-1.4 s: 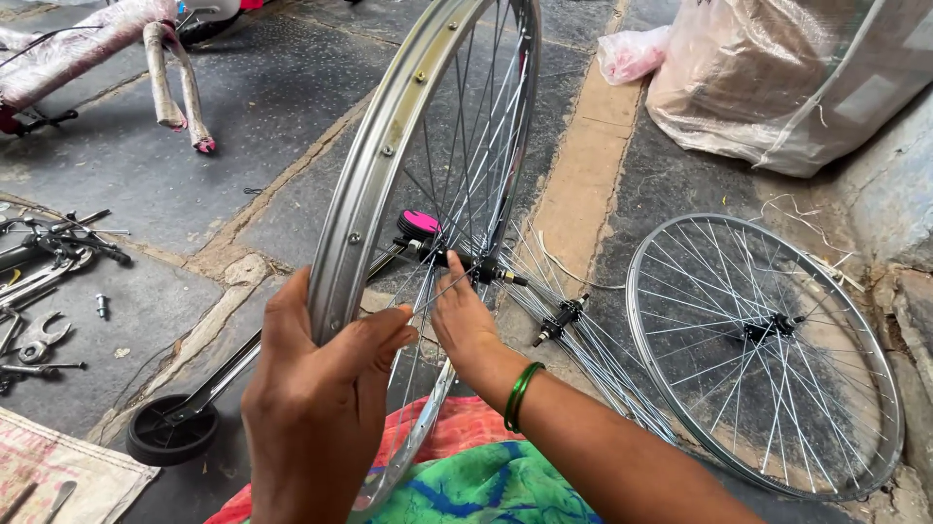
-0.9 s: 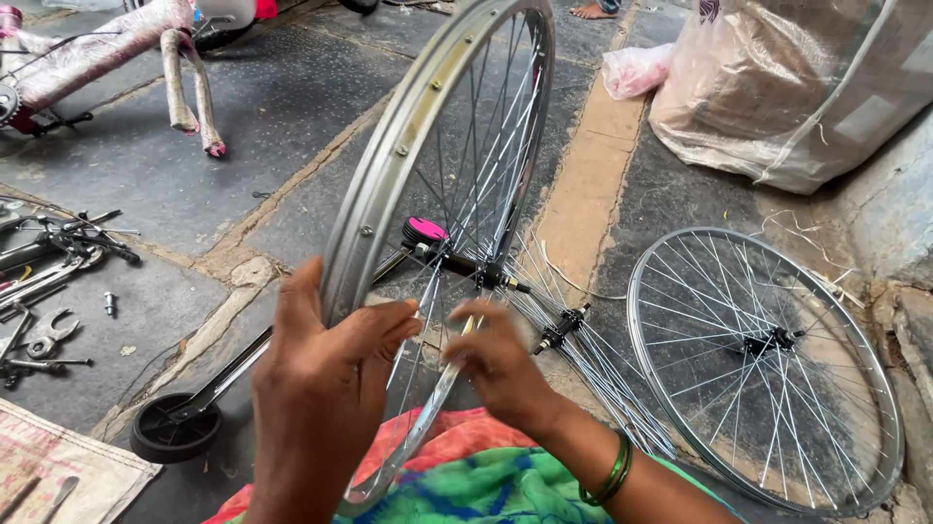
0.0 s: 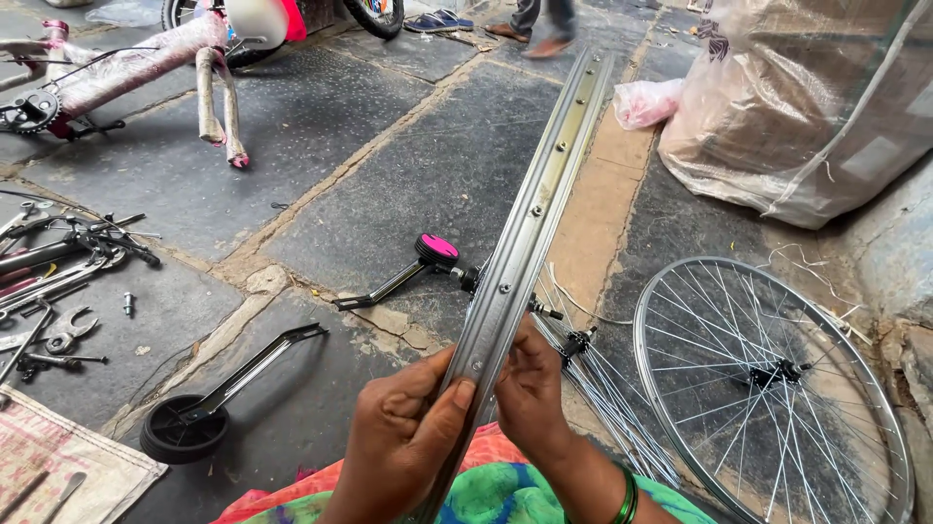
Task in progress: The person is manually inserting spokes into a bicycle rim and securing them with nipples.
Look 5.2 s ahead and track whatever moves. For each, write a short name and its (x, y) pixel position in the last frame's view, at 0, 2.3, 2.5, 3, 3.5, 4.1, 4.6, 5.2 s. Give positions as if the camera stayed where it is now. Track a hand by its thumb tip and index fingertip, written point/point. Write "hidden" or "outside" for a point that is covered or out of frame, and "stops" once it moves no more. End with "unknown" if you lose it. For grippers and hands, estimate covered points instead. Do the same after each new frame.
silver bicycle rim with hub and partly laced spokes: (510, 277) (491, 280) (494, 284) (487, 290) (482, 294) (470, 294) stops
left hand: (466, 388)/(476, 352) (475, 374)/(492, 345) (473, 373)/(488, 342) (471, 384)/(486, 359) (473, 387)/(483, 344) (471, 387)/(486, 354) (472, 399)/(479, 394) (471, 401)/(477, 399)

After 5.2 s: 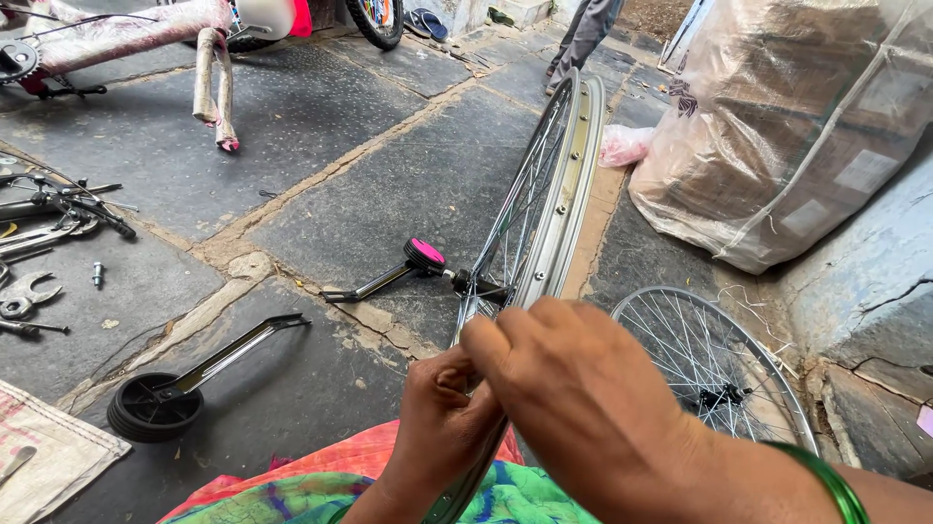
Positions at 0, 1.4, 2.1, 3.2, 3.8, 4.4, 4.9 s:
silver bicycle rim with hub and partly laced spokes: (528, 279) (512, 254) (527, 237) (533, 237) (536, 233) (529, 229) (508, 246)
left hand: (513, 377)/(515, 377) (471, 362)/(479, 329) (508, 335)/(490, 306) (511, 340)/(510, 324) (503, 345)/(509, 326) (489, 346)/(484, 319) (419, 388)/(431, 357)
right hand: (520, 378)/(505, 357) (510, 384)/(484, 335) (512, 342)/(490, 315) (496, 340)/(512, 323) (502, 332)/(505, 316) (508, 331)/(499, 303) (495, 329)/(506, 320)

